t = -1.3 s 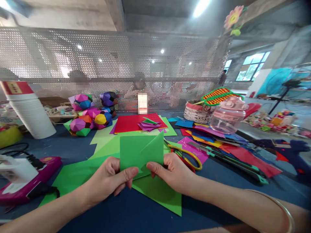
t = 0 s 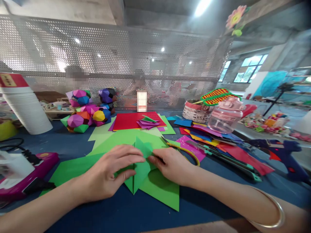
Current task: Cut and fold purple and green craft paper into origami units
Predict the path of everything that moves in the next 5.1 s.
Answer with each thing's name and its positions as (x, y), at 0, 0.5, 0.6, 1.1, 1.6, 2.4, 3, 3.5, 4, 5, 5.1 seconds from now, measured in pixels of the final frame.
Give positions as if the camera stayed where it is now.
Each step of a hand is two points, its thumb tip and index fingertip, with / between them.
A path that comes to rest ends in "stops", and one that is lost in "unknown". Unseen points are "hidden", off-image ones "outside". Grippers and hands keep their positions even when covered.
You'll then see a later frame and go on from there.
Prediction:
red and yellow scissors: (182, 150) (177, 155) (175, 153) (167, 139) (155, 144) (133, 157) (123, 165) (113, 170) (129, 162) (168, 142) (165, 136)
left hand: (134, 168)/(146, 162) (136, 177)/(146, 166) (136, 178)/(146, 165) (137, 178)/(146, 165) (137, 181)/(142, 160) (134, 174)/(141, 164) (125, 166)/(134, 174) (117, 169)/(128, 174) (126, 166)/(138, 173) (128, 165)/(145, 162) (128, 165)/(145, 162)
right hand: (149, 159)/(160, 166) (166, 151)/(175, 148) (166, 158)/(172, 148) (174, 140)/(168, 139) (160, 134)/(158, 133) (142, 145)/(143, 145) (134, 152)/(134, 152) (125, 157)/(125, 158) (136, 153)/(137, 153) (171, 136)/(168, 137) (170, 140)/(166, 138)

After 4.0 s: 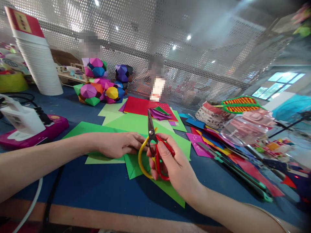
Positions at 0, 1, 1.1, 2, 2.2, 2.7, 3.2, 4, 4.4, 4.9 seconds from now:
folded green paper triangle: (135, 167) (135, 167) (135, 167) (146, 163) (148, 161) (148, 164) (149, 162) (151, 165) stops
red and yellow scissors: (154, 149) (187, 139) (184, 132) (180, 146) stops
black and green utility knife: (241, 175) (241, 175) (241, 175) (235, 165) (230, 169) (187, 166) (182, 174) (182, 178) (180, 179) (176, 181)
left hand: (137, 150)/(148, 161) (138, 150)/(156, 151) (139, 149)/(156, 152) (145, 162)/(151, 148) (149, 162)/(146, 140) (156, 173)/(159, 152) (150, 168)/(159, 149) unknown
right hand: (156, 141)/(153, 141) (194, 133)/(188, 133) (191, 137)/(184, 134) (237, 169)/(229, 155) (229, 175)/(227, 151) (196, 178)/(186, 160) (203, 185)/(181, 169) (205, 196)/(170, 174) (206, 201)/(170, 176) (206, 212)/(167, 178)

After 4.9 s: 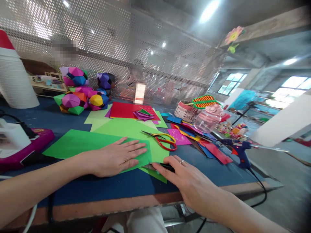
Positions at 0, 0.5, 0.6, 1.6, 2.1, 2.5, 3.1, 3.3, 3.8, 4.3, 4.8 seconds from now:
folded green paper triangle: (139, 159) (138, 159) (134, 162) (133, 163) (132, 165) (131, 164) (130, 164) stops
black and green utility knife: (161, 167) (160, 166) (159, 165) (154, 170) (150, 173) (148, 173) (144, 173) (144, 175) (142, 177) (138, 177) (134, 178)
right hand: (183, 183)/(153, 165) (181, 181)/(152, 164) (179, 176)/(152, 163) (178, 185)/(147, 167) (176, 188)/(144, 169) (174, 191)/(142, 170) (171, 191)/(138, 171) (170, 192)/(138, 173) (168, 194)/(135, 175) (167, 196)/(133, 175) (165, 196)/(131, 175)

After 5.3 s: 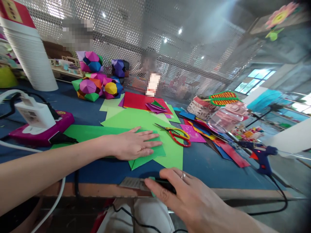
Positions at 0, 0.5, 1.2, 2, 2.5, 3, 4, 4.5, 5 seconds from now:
folded green paper triangle: (147, 157) (147, 157) (141, 146) (161, 101) (158, 102) stops
long green paper strip: (103, 133) (103, 133) (103, 133) (103, 133) (103, 133) (108, 146) (122, 141) (124, 136) (134, 120)
black and green utility knife: (152, 185) (209, 142) (217, 153) stops
small green paper offcut: hidden hidden hidden (135, 155) (134, 153) (133, 145) (197, 115) (202, 121) (202, 121)
left hand: (153, 153)/(164, 144) (155, 140)/(161, 131) (137, 123)/(142, 121) (150, 148)/(146, 124) (144, 156)/(147, 124) (139, 132)/(138, 126) (142, 124)/(138, 123) (141, 117)/(138, 118) (138, 109)/(135, 102)
right hand: (180, 200)/(146, 178) (209, 148)/(201, 136) (134, 162)/(144, 135) (165, 102)/(166, 102) (157, 152)/(148, 130) (150, 135)/(146, 124) (210, 105)/(213, 98) (152, 132)/(150, 116) (174, 105)/(170, 107)

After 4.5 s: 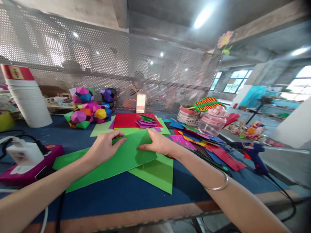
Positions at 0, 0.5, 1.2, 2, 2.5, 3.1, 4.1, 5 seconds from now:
long green paper strip: (112, 159) (120, 142) (135, 121) (125, 137) (125, 148) (126, 141) (122, 123) (116, 115)
left hand: (126, 138)/(124, 138) (122, 131)/(120, 125) (153, 163)/(153, 161) (137, 179)/(142, 170) (133, 164)/(143, 155) (138, 152)/(148, 144) (131, 134)/(132, 131) (131, 134)/(132, 130)
right hand: (136, 150)/(135, 135) (154, 122)/(151, 124) (161, 120)/(160, 123) (149, 135)/(147, 129) (155, 144)/(155, 142) (152, 131)/(147, 138) (157, 136)/(150, 127) (146, 141)/(149, 122)

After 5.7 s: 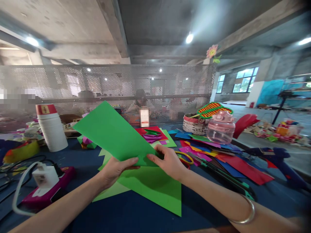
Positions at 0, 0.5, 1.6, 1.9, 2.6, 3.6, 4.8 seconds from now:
long green paper strip: (116, 135) (118, 135) (119, 134) (117, 132) (110, 131) (111, 130) (107, 129)
left hand: (138, 158)/(139, 149) (134, 155)/(133, 151) (140, 161)/(140, 150) (139, 158)/(138, 152) (135, 154)/(131, 151) (134, 154)/(130, 149) (129, 152)/(126, 147)
right hand: (146, 154)/(158, 159) (145, 162)/(147, 143) (147, 154)/(150, 152) (147, 154)/(150, 154) (148, 149)/(152, 152) (148, 152)/(155, 154) (150, 150)/(155, 153)

